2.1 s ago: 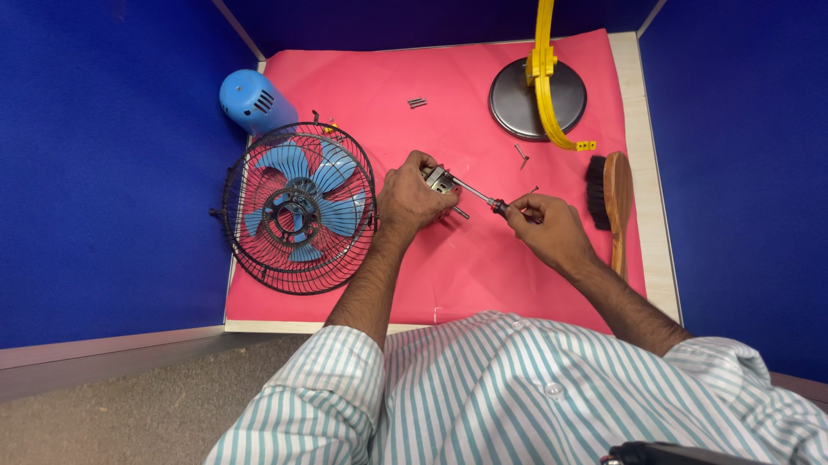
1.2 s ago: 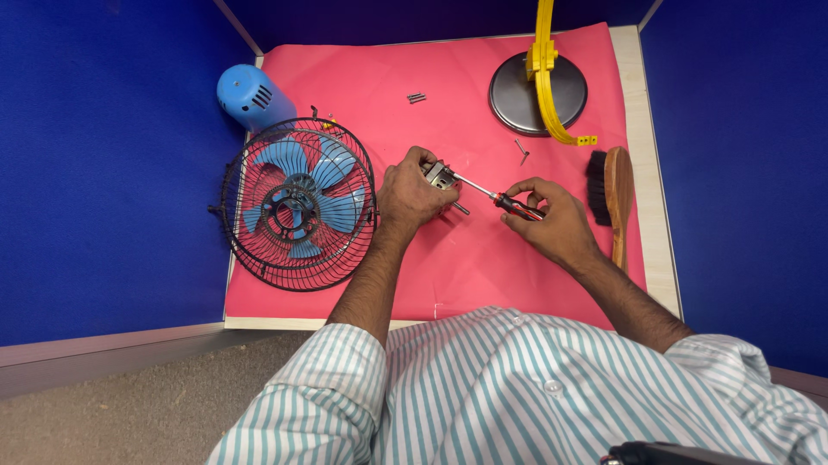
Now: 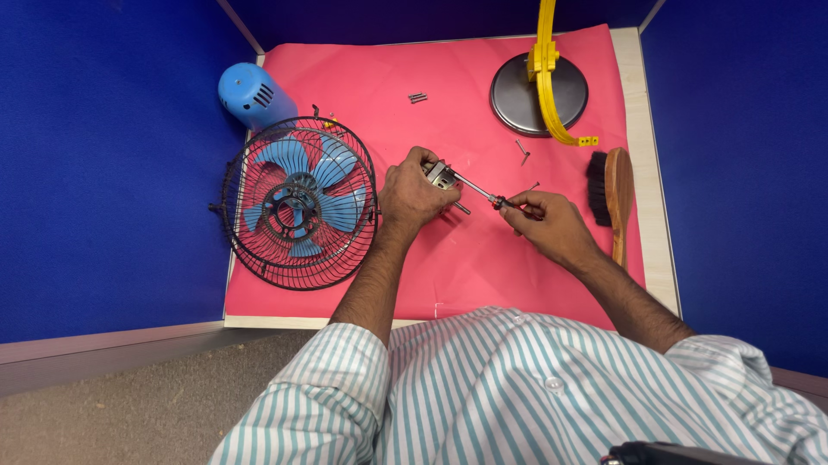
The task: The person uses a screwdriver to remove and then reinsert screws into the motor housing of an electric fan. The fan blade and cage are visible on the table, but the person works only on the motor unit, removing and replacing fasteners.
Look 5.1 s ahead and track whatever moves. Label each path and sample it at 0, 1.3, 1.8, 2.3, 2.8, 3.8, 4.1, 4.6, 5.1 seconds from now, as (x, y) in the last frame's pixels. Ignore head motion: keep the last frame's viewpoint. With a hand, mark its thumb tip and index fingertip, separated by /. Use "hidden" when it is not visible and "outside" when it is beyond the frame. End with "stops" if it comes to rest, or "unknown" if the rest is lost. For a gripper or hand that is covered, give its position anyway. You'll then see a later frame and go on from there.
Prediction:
right hand: (505, 213)/(507, 212) (511, 208)/(508, 208) (514, 199)/(510, 213) (513, 205)/(506, 218) (509, 213)/(511, 209) (512, 211)/(508, 206) (516, 202)/(512, 206) (510, 222)/(513, 199) (514, 212)/(508, 200)

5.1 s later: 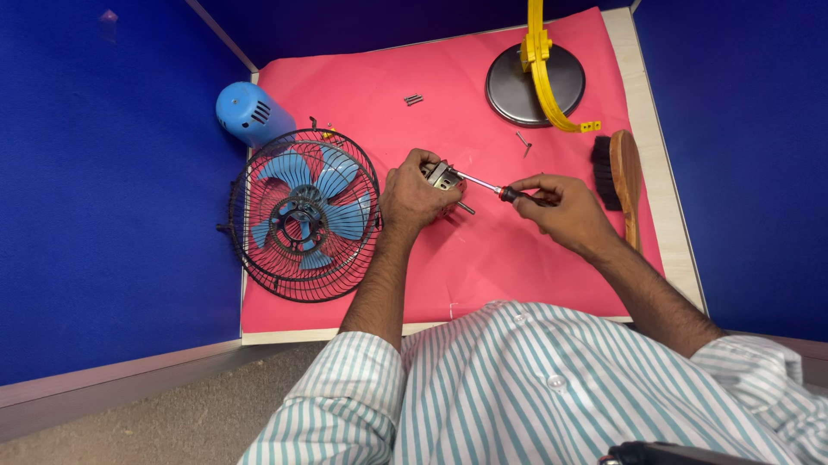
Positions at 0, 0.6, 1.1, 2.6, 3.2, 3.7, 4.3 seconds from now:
right hand: (517, 204)/(509, 192) (520, 197)/(514, 205) (509, 195)/(510, 209) (508, 214)/(503, 219) (510, 212)/(503, 216) (512, 205)/(506, 217) (517, 207)/(503, 223)

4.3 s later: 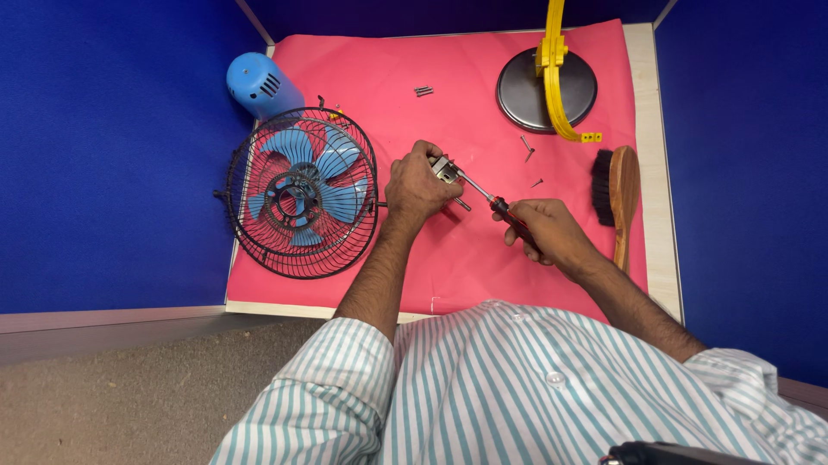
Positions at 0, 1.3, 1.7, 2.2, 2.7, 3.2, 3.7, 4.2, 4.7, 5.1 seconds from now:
right hand: (514, 209)/(499, 223) (516, 209)/(512, 212) (514, 205)/(507, 229) (510, 222)/(508, 202) (523, 205)/(512, 223) (522, 201)/(505, 225) (513, 212)/(512, 213) (515, 218)/(514, 207) (513, 212)/(507, 219) (524, 206)/(502, 227)

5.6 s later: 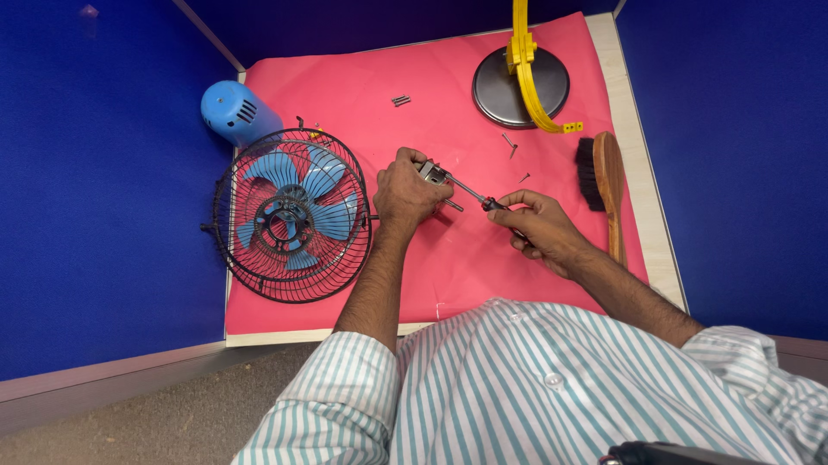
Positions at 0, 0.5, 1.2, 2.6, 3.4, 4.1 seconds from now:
right hand: (494, 215)/(495, 213) (497, 216)/(497, 216) (498, 219)/(500, 204) (498, 209)/(500, 218) (509, 206)/(491, 228) (512, 209)/(490, 227)

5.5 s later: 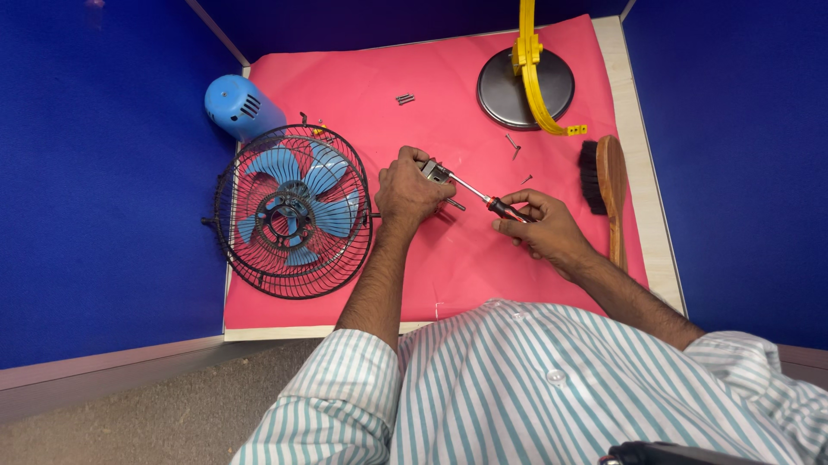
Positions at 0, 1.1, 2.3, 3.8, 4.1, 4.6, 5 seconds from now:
right hand: (497, 226)/(500, 210) (502, 217)/(505, 203) (497, 216)/(498, 215) (505, 205)/(503, 217) (499, 213)/(499, 218) (498, 216)/(502, 209) (513, 205)/(500, 221)

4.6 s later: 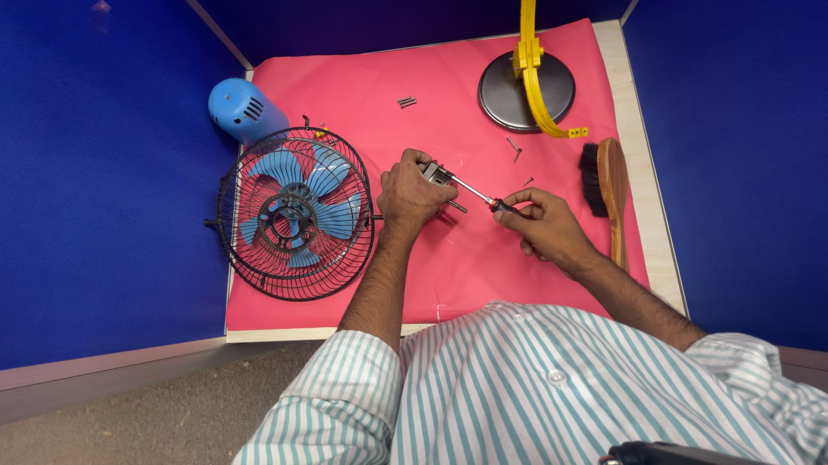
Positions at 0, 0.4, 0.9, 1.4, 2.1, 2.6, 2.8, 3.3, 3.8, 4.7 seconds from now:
left hand: (452, 194)/(426, 163) (451, 194)/(427, 164) (454, 195)/(430, 165) (452, 195)/(428, 158) (452, 198)/(423, 159) (454, 196)/(425, 159) (454, 197)/(422, 154) (454, 196)/(422, 160) (420, 164)/(418, 165) (424, 157)/(415, 169)
right hand: (499, 218)/(504, 212) (514, 207)/(502, 223) (500, 211)/(503, 214) (504, 209)/(497, 225) (498, 213)/(496, 215) (502, 213)/(500, 213) stops

